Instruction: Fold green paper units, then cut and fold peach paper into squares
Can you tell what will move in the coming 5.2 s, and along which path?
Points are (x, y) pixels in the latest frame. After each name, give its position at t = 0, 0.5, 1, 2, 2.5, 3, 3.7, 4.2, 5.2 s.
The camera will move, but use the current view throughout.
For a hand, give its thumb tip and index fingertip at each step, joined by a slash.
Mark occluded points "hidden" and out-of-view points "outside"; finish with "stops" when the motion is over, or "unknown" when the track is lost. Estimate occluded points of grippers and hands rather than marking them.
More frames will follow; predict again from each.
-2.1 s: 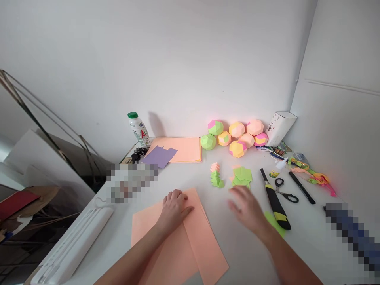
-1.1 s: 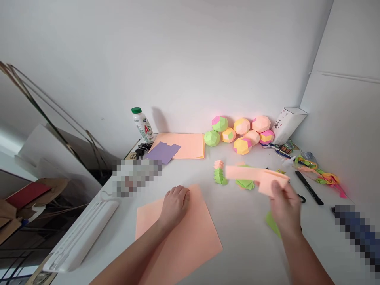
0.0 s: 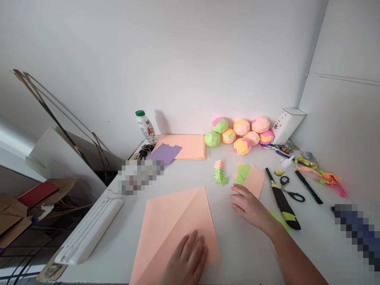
large peach paper sheet: (175, 230) (194, 232) (177, 195) (172, 193) (201, 228) (201, 220) (196, 210) (204, 208) (202, 209)
left hand: (200, 267)/(209, 251) (168, 276)/(180, 265) (139, 213)/(146, 203) (160, 207)/(162, 197) (169, 238)/(157, 216) (185, 254)/(190, 256) (175, 224)/(177, 229) (210, 255)/(205, 227) (218, 272)/(203, 222)
right hand: (232, 202)/(228, 201) (230, 205)/(224, 203) (227, 215)/(225, 188) (203, 197)/(200, 176) (229, 258)/(219, 262) (229, 249)/(226, 256) (211, 218)/(196, 215) (206, 228)/(202, 222) (203, 219)/(192, 211)

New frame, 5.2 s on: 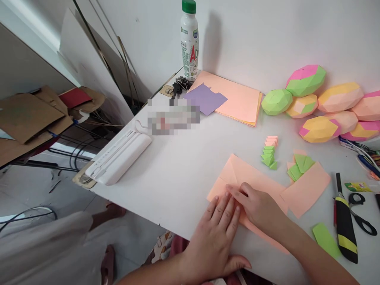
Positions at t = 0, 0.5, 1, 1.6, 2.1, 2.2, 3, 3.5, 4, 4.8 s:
large peach paper sheet: (245, 194) (245, 193) (243, 193) (244, 193) (243, 193) (243, 193) (244, 194) (249, 194) (250, 195) (256, 204)
left hand: (253, 271)/(241, 207) (250, 262)/(238, 206) (250, 259)/(238, 204) (250, 259)/(238, 207) (251, 261)/(238, 206) (250, 260)/(238, 206) (247, 248)/(232, 203) (211, 197)/(214, 207) (213, 191)/(212, 196) (213, 192)/(212, 191)
right hand: (239, 202)/(228, 187) (238, 200)/(226, 183) (241, 199)/(226, 182) (240, 199)/(225, 182) (240, 200)/(225, 182) (239, 199)/(225, 182) (241, 196)/(225, 181) (245, 194)/(225, 181) (244, 199)/(228, 186) (222, 214)/(215, 205)

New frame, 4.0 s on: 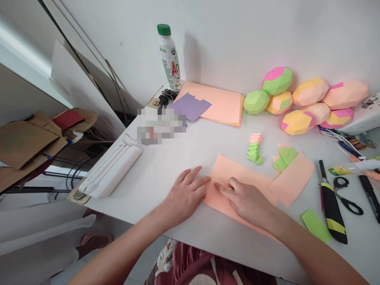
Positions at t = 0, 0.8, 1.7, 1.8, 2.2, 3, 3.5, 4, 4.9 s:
large peach paper sheet: (239, 190) (245, 198) (234, 206) (237, 209) (236, 206) (234, 209) (234, 208) (234, 209) (231, 207)
left hand: (202, 191)/(203, 196) (203, 192)/(203, 192) (200, 237)/(203, 240) (206, 236)/(205, 244) (224, 226)/(213, 238) (214, 221)/(224, 213) (216, 222)/(225, 215) (217, 231)/(234, 224) (236, 240)/(252, 232)
right hand: (234, 195)/(218, 185) (214, 212)/(206, 205) (287, 233)/(292, 221) (287, 230)/(289, 219) (281, 229)/(273, 223) (278, 237)/(271, 223) (277, 236)/(270, 218) stops

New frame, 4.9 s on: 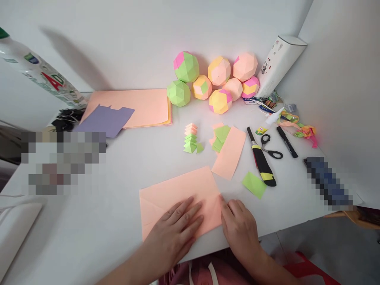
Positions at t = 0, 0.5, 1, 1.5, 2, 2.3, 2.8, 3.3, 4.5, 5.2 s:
large peach paper sheet: (180, 206) (179, 206) (183, 205) (185, 208) (185, 206) (184, 208) (155, 205) (148, 210) (154, 204) (152, 209)
left hand: (192, 234)/(204, 217) (193, 234)/(205, 219) (193, 235)/(205, 220) (166, 239)/(181, 219) (158, 243)/(170, 221) (159, 245)/(170, 222) (156, 242)/(159, 220) (167, 267)/(175, 252) (167, 256)/(177, 248) (170, 265)/(176, 254)
right hand: (226, 208)/(219, 196) (207, 218)/(216, 194) (237, 221)/(234, 203) (211, 222)/(208, 202) (163, 236)/(160, 213) (208, 216)/(205, 197) (267, 190)/(268, 177) (184, 224)/(188, 225) (200, 161)/(204, 160) (194, 168)/(196, 162)

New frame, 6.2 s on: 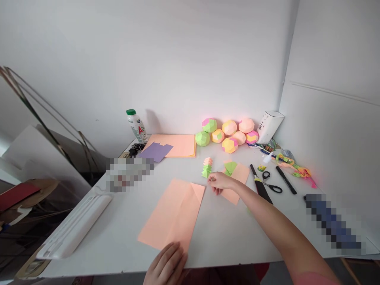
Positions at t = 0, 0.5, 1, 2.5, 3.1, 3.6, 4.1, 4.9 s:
large peach paper sheet: (174, 214) (166, 218) (167, 212) (168, 214) (168, 214) (166, 219) (167, 218) (168, 220)
black and yellow utility knife: (261, 188) (261, 188) (260, 199) (234, 255) (232, 254) (229, 262) (224, 256) (217, 238)
left hand: (183, 265)/(189, 257) (196, 262)/(197, 241) (166, 238)/(186, 216) (176, 231)/(189, 212) (182, 229)/(189, 214) (194, 214)/(190, 196) (194, 216)/(191, 196) (197, 221)/(191, 198)
right hand: (211, 185)/(210, 185) (262, 196)/(265, 190) (266, 211)/(258, 199) (254, 272)/(239, 258) (252, 273)/(238, 258) (252, 284)/(235, 270) (245, 274)/(230, 263) (233, 253)/(219, 242)

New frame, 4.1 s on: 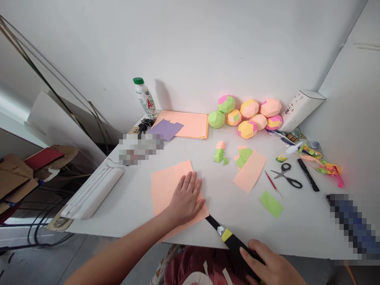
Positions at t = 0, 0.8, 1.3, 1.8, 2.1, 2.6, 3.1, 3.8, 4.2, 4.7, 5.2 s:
large peach paper sheet: (177, 198) (178, 201) (179, 205) (179, 205) (179, 205) (180, 207) (180, 209) (181, 210) (180, 210) (183, 206) (182, 202)
black and yellow utility knife: (233, 242) (226, 224) (225, 221) (223, 214) (220, 207) (221, 204) (220, 201) (214, 187) (209, 180) (222, 178) (231, 185)
left hand: (205, 200)/(202, 180) (207, 205)/(202, 182) (206, 208)/(199, 180) unknown
right hand: (256, 265)/(240, 252) (244, 244)/(229, 229) (244, 242)/(228, 227) (240, 232)/(226, 218) (237, 225)/(224, 212) (235, 219)/(223, 207) (233, 214)/(222, 203) (226, 197)/(215, 187) (220, 192)/(212, 182) (234, 189)/(225, 180) (201, 236)/(196, 210)

